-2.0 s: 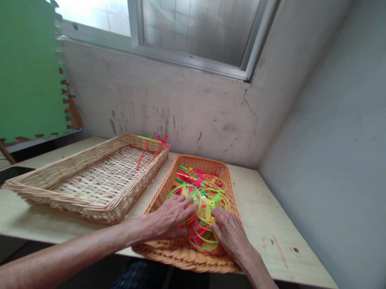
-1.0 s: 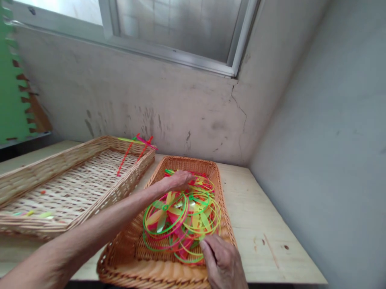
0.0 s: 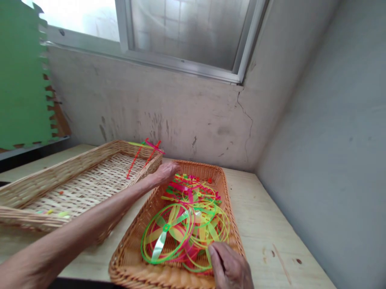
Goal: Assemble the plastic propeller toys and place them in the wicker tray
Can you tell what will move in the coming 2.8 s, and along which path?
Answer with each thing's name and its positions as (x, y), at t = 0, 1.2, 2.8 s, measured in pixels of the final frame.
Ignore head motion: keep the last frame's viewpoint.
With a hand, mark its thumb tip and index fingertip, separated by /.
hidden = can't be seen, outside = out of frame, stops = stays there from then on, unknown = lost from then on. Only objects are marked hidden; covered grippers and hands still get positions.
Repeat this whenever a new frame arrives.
orange twisted plastic stick: hidden (197, 161) (211, 248)
left hand: (177, 173)/(178, 177) (175, 164)/(175, 167) (178, 259)/(191, 246)
right hand: (214, 249)/(208, 254) (214, 246)/(210, 256) (202, 240)/(199, 261)

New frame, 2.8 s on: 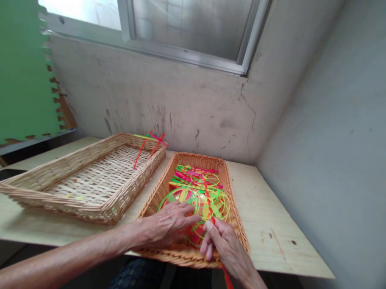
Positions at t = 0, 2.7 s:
orange twisted plastic stick: (215, 226) (238, 203)
left hand: (186, 237)/(197, 226) (211, 168)/(209, 171)
right hand: (208, 220)/(205, 237) (234, 216)/(224, 221)

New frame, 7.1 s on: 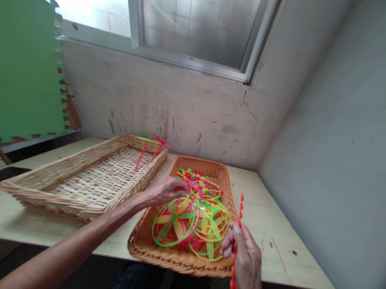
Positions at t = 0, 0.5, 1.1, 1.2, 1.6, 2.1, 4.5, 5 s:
pink ring propeller: hidden hidden hidden hidden hidden hidden (201, 212) (213, 231)
green ring propeller: (175, 220) (178, 217) (176, 203) (176, 210) (174, 222) stops
left hand: (186, 201)/(184, 204) (176, 242)/(177, 243) (166, 212)/(161, 218) (165, 220)/(161, 228) (199, 201)/(200, 201) (195, 195)/(199, 196) (198, 209)/(197, 216) (207, 251)/(211, 249)

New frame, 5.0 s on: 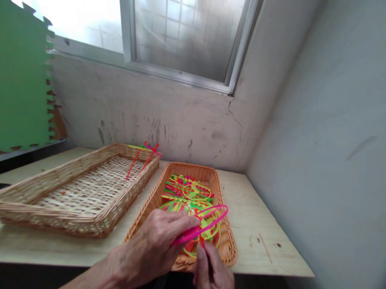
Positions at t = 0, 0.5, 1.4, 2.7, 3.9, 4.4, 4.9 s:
orange twisted plastic stick: hidden (209, 232) (190, 174) (181, 159) (179, 165) (179, 164) (185, 198)
pink ring propeller: (200, 225) (203, 221) (189, 169) (184, 165) (182, 174) (182, 174) (194, 191)
left hand: (195, 242)/(199, 241) (203, 210)/(206, 209) (185, 157)/(184, 160) (180, 153)/(178, 155) (175, 154)/(175, 157) (175, 154)/(175, 157) (171, 209)/(175, 212)

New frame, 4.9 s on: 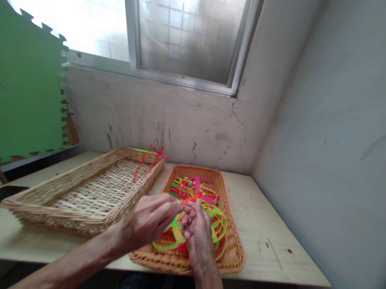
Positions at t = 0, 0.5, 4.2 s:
orange twisted plastic stick: (189, 200) (188, 235) (126, 158)
pink ring propeller: (199, 193) (197, 191) (134, 146)
left hand: (176, 211)/(180, 214) (186, 210)/(184, 222) (168, 163)/(171, 163)
right hand: (199, 198)/(187, 205) (190, 214)/(184, 228) unknown

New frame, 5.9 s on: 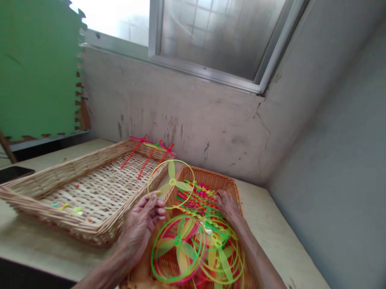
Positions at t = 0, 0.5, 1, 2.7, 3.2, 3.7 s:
yellow ring propeller: (171, 184) (170, 183) (171, 183) (194, 233) (182, 242) (182, 242)
yellow-green twisted plastic stick: hidden hidden hidden (289, 286) outside (216, 231)
left hand: (160, 200)/(157, 197) (160, 200)/(156, 199) (161, 200)/(156, 199) (180, 241)/(192, 238) outside (191, 229)/(192, 223)

